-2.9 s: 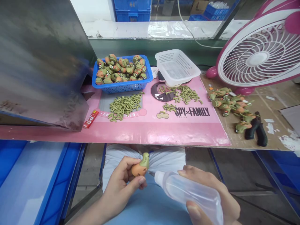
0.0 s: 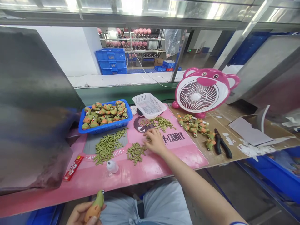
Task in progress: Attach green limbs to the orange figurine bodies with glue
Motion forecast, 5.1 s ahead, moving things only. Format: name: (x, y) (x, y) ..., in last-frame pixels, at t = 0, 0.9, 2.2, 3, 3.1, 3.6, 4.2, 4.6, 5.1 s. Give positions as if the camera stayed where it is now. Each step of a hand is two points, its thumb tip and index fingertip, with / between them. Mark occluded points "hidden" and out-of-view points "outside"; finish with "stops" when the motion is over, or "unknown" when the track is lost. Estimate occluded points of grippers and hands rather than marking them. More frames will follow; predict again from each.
clear plastic glue bottle: (112, 167) (112, 167) (112, 167) (112, 167) (112, 167) (112, 167) (112, 167) (111, 172) (157, 201)
orange and green figurine body: hidden (122, 215) outside outside outside outside outside outside (117, 224)
small green limb: hidden hidden (136, 222) outside outside outside outside outside (113, 211)
right hand: (143, 141)/(144, 138) (148, 153)/(147, 154) (134, 222)/(139, 221) (146, 208)/(137, 199) (143, 222)/(135, 211) outside (135, 208)/(130, 191) (108, 177)/(111, 167) (160, 206)/(159, 189)

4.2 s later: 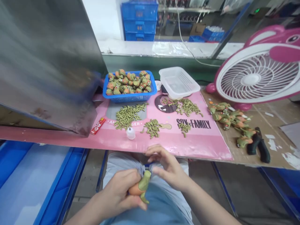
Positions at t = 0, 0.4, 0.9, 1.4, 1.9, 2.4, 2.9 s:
clear plastic glue bottle: (131, 133) (129, 135) (174, 168) (180, 204) (174, 202) stops
orange and green figurine body: (140, 184) (116, 169) (133, 173) (140, 178) stops
small green limb: (144, 199) (137, 180) (130, 163) (137, 166) stops
left hand: (150, 210)/(134, 197) (108, 168)/(120, 176) (130, 164)/(138, 178) (136, 166)/(146, 184) (138, 166)/(143, 187) (137, 166)/(145, 185) (136, 166)/(145, 186)
right hand: (152, 166)/(146, 154) (126, 138)/(128, 131) (174, 172)/(174, 160) (186, 224)/(173, 184) (183, 223)/(173, 184) (180, 217)/(172, 185) (184, 216)/(175, 185)

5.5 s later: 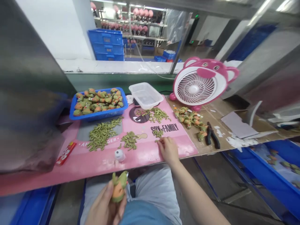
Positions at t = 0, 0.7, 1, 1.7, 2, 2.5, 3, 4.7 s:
orange and green figurine body: hidden (131, 193) (132, 196) (134, 201) (134, 200) (134, 205) (136, 209) (180, 133)
small green limb: hidden (131, 182) (131, 185) (132, 188) (131, 188) (132, 195) (132, 199) hidden
right hand: (159, 140)/(159, 144) (133, 180)/(134, 179) (133, 183)/(134, 184) (132, 189)/(128, 186) (130, 190)/(131, 189) (129, 199)/(135, 199) (131, 205)/(136, 203) (133, 162)/(137, 151)

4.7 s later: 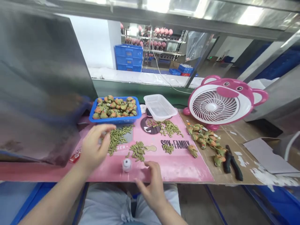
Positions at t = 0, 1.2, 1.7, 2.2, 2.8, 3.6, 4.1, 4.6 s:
clear plastic glue bottle: (127, 165) outside outside outside outside outside outside outside
orange and green figurine body: hidden outside outside (134, 224) (133, 220) stops
right hand: (140, 173)/(146, 162) outside/(189, 208) unknown

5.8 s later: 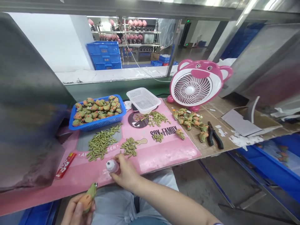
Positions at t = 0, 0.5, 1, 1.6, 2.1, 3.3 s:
orange and green figurine body: hidden hidden (116, 212) (127, 218) stops
small green limb: hidden hidden (139, 154) (129, 205) (129, 206) outside
right hand: (113, 177)/(112, 161) (135, 141)/(135, 140) (140, 151)/(140, 152) (130, 207)/(129, 203) (130, 205)/(128, 208) (133, 211)/(127, 201)

